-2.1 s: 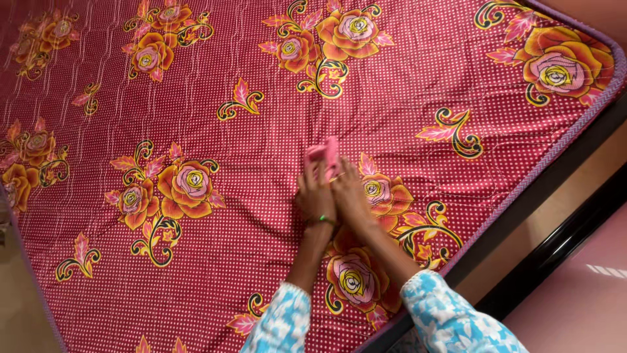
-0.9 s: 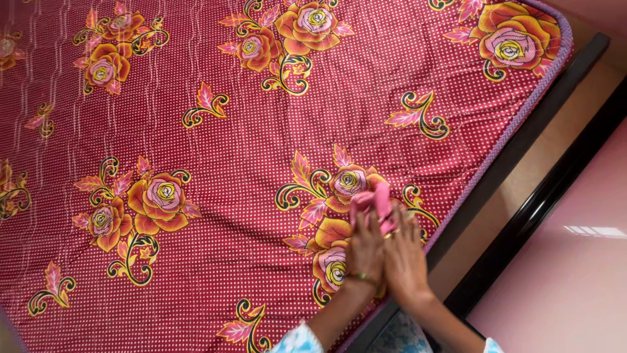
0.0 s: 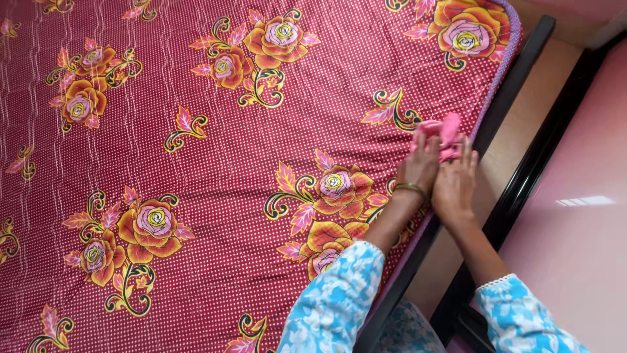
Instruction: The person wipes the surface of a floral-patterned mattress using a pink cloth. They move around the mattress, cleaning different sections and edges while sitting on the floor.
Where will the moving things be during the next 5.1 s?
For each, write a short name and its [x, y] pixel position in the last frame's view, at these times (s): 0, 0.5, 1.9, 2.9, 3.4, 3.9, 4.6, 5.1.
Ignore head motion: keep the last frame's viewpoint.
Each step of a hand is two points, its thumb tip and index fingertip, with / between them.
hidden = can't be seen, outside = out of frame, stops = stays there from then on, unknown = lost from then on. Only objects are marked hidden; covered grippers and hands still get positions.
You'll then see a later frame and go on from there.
pink cloth: [439, 136] [266, 171] [236, 116] [285, 89] [292, 92] stops
left hand: [434, 157]/[434, 143] [273, 192]/[262, 181] [253, 125]/[239, 118] [298, 108]/[288, 96] [301, 110]/[292, 97] [296, 121]/[288, 107] stops
right hand: [437, 166]/[442, 144] [280, 197]/[274, 172] [266, 136]/[259, 125] [313, 115]/[306, 101] [313, 118]/[307, 94] [316, 116]/[308, 100] [322, 115]/[309, 102] [316, 108]/[303, 93]

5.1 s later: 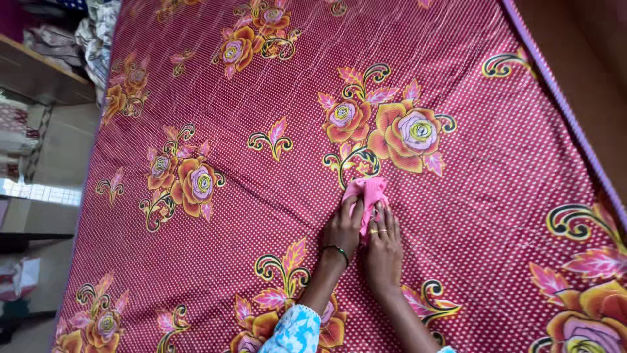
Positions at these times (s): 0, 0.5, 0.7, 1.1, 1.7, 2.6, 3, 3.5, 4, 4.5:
pink cloth: [366, 196] [457, 183] [520, 195] [443, 210] [407, 270] [453, 318] [619, 314] [399, 212] [296, 211] [427, 171]
left hand: [356, 217]/[359, 200] [450, 208]/[450, 190] [501, 215]/[509, 196] [438, 227]/[438, 211] [409, 304]/[407, 270] outside/[466, 318] [588, 352]/[619, 319] [398, 235]/[395, 209] [306, 233]/[296, 216] [422, 192]/[422, 176]
right hand: [373, 234]/[376, 211] [469, 228]/[475, 207] [507, 239]/[516, 223] [461, 258]/[460, 235] [423, 330]/[422, 301] outside/[465, 348] outside/[600, 346] [412, 249]/[413, 220] [317, 241]/[309, 215] [429, 203]/[435, 178]

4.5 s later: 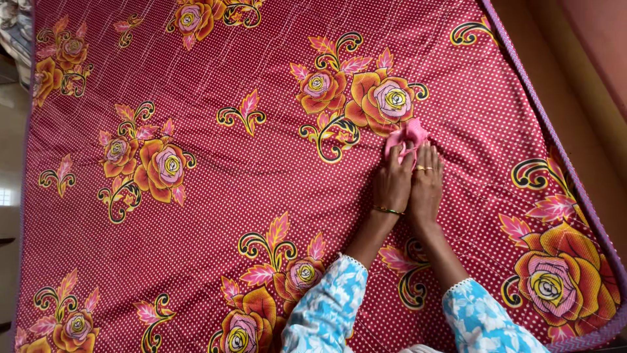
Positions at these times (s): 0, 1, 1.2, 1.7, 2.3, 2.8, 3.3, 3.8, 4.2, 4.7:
pink cloth: [407, 138] [364, 90] [327, 112] [440, 98] [466, 151] [516, 180] outside outside [429, 249] [507, 300]
left hand: [403, 160]/[402, 144] [365, 106]/[361, 91] [337, 130]/[325, 118] [443, 120]/[439, 101] [466, 179]/[469, 156] [505, 212]/[511, 187] [586, 272]/[623, 255] [623, 344]/outside [431, 278]/[437, 263] [493, 328]/[507, 310]
right hand: [409, 169]/[413, 145] [367, 123]/[368, 98] [343, 149]/[335, 127] [446, 139]/[445, 113] [470, 192]/[474, 166] [513, 228]/[527, 196] [597, 294]/outside [617, 344]/outside [439, 282]/[444, 255] [506, 328]/[508, 307]

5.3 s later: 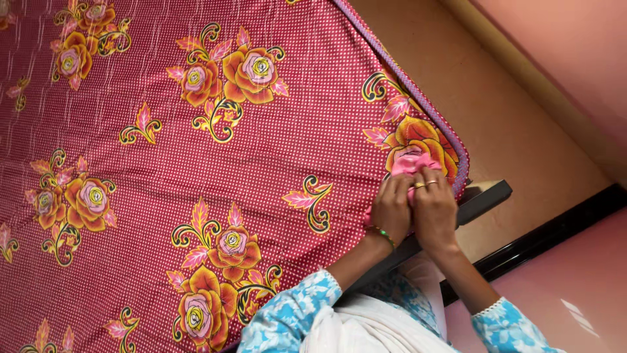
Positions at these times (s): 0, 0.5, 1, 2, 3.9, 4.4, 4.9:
pink cloth: [411, 167] [429, 128] [421, 136] [407, 133] [395, 152] hidden hidden
left hand: [408, 192]/[413, 177] [426, 164]/[423, 138] [418, 167]/[412, 144] [414, 153]/[410, 135] [403, 172]/[397, 164] unknown
right hand: [415, 190]/[418, 174] [431, 152]/[430, 130] [417, 164]/[419, 139] [421, 142]/[406, 127] [405, 156]/[394, 160] [390, 152]/[379, 158] [382, 127]/[372, 136]

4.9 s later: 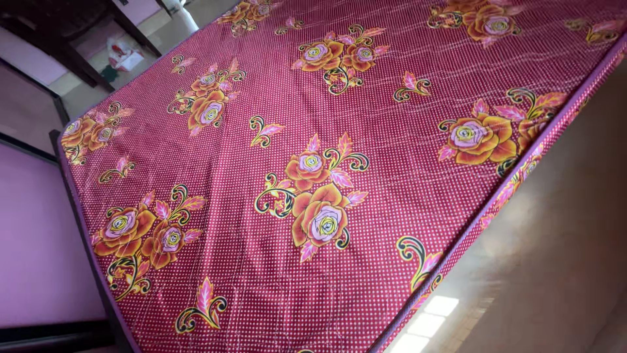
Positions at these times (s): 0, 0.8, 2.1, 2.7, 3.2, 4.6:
pink cloth: hidden outside [293, 327] outside outside [333, 238]
left hand: outside outside outside outside outside [335, 244]/[337, 233]
right hand: outside outside [302, 320]/[297, 310] outside/[280, 331] outside [324, 257]/[322, 243]

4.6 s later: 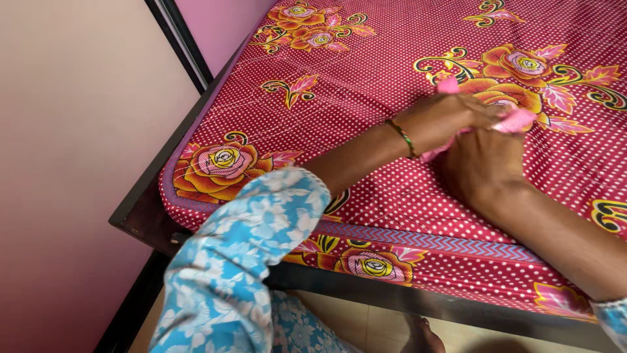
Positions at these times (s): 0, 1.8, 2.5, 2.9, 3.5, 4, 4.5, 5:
pink cloth: [480, 118] [264, 81] [253, 76] [318, 91] [385, 70] [321, 88] [342, 89] [485, 108]
left hand: [481, 116]/[496, 107] [272, 71]/[268, 40] [245, 71]/[235, 54] [320, 80]/[318, 73] [371, 91]/[376, 82] [329, 89]/[316, 83] [323, 98]/[318, 83] [437, 128]/[442, 116]
right hand: [441, 139]/[450, 129] [357, 86]/[362, 62] [330, 78]/[317, 62] [336, 81]/[330, 61] [383, 95]/[394, 81] [335, 113]/[336, 105] [376, 114]/[366, 97] [534, 134]/[535, 121]

